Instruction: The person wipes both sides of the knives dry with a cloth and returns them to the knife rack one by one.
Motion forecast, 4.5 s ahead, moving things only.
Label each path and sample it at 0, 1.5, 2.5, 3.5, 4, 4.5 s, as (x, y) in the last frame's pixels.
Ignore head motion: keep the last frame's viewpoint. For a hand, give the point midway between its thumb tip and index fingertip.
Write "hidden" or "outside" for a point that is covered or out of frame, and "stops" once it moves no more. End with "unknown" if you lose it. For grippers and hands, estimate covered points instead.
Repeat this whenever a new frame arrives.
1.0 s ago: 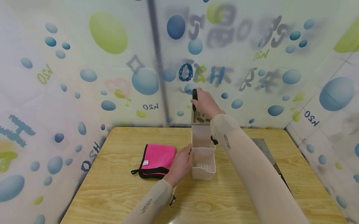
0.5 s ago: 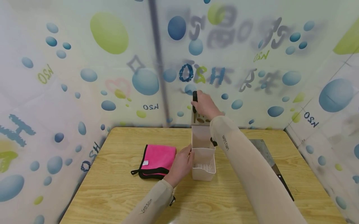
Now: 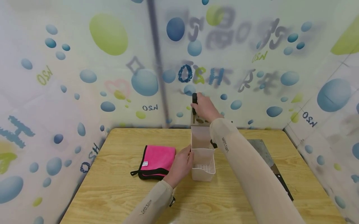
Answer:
pink cloth with black trim: (157, 162) (157, 162) (157, 162) (162, 162) stops
left hand: (190, 148) (175, 148) (158, 152) (160, 160) (162, 166) (161, 167)
right hand: (190, 101) (230, 121) (256, 140) (278, 173) (278, 181) unknown

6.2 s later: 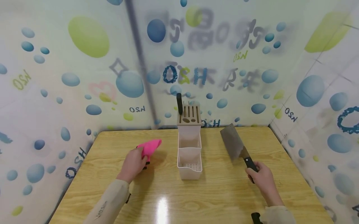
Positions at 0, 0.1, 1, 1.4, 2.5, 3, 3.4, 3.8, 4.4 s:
pink cloth with black trim: (148, 150) (149, 149) (159, 134) (165, 127) (173, 117) (169, 116) (169, 117) (169, 118) (173, 125)
steel cleaver with black handle: (236, 147) (235, 144) (225, 133) (217, 132) (200, 138) (197, 139) stops
left hand: (142, 156) (143, 154) (153, 136) (160, 131) (171, 121) (175, 121) (178, 119) (180, 121) (187, 129)
right hand: (245, 167) (244, 166) (238, 158) (231, 159) (217, 160) (214, 160) (214, 160) stops

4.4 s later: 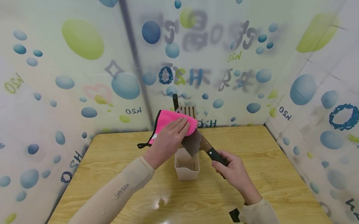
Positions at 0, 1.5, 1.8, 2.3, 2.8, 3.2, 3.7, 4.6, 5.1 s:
pink cloth with black trim: (169, 126) (178, 131) (178, 131) (173, 131) (169, 126) (165, 123) (161, 120) (162, 119) (164, 122)
steel cleaver with black handle: (193, 140) (196, 127) (196, 126) (197, 127) (197, 132) (196, 133) stops
left hand: (183, 130) (191, 139) (190, 139) (186, 138) (182, 132) (177, 126) (173, 122) (173, 119) (176, 124)
right hand: (208, 158) (212, 153) (212, 152) (213, 153) (213, 155) (213, 156) (213, 156) stops

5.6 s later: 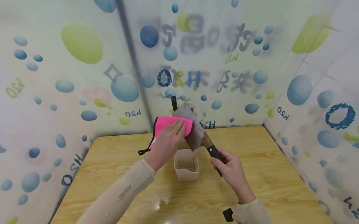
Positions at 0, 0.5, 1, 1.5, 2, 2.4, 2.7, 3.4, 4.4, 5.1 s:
pink cloth with black trim: (168, 128) (171, 132) (174, 135) (175, 135) (170, 129) (168, 127) (165, 125) (163, 121) (171, 126) (176, 132)
steel cleaver with black handle: (194, 133) (192, 128) (191, 126) (193, 125) (193, 127) (193, 132) (191, 133) (191, 137) (191, 134) (190, 129)
left hand: (179, 131) (183, 136) (186, 141) (187, 140) (182, 132) (178, 130) (176, 127) (173, 121) (182, 130) (187, 137)

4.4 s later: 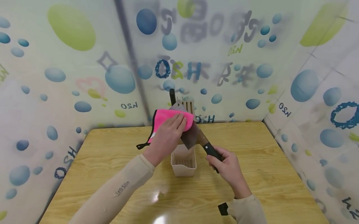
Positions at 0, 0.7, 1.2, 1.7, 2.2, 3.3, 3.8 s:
pink cloth with black trim: (168, 122) (173, 128) (171, 128) (168, 129) (159, 122) (159, 116) (164, 119)
steel cleaver with black handle: (190, 131) (189, 125) (190, 122) (190, 123) (186, 130) (185, 130) (186, 125)
left hand: (181, 126) (185, 133) unknown
right hand: (203, 154) (204, 152) (205, 149) (205, 152) (202, 155) (201, 151) (202, 146)

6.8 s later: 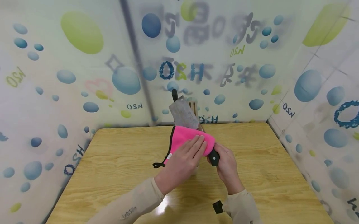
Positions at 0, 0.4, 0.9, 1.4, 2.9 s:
pink cloth with black trim: (187, 141) (186, 139) (182, 133) (177, 129) (163, 117)
steel cleaver with black handle: (187, 121) (186, 119) (184, 119) (182, 117) (186, 133)
left hand: (199, 150) (197, 146) (194, 139) (188, 133) (172, 118)
right hand: (208, 142) (207, 143) (206, 145) (205, 147) (206, 149)

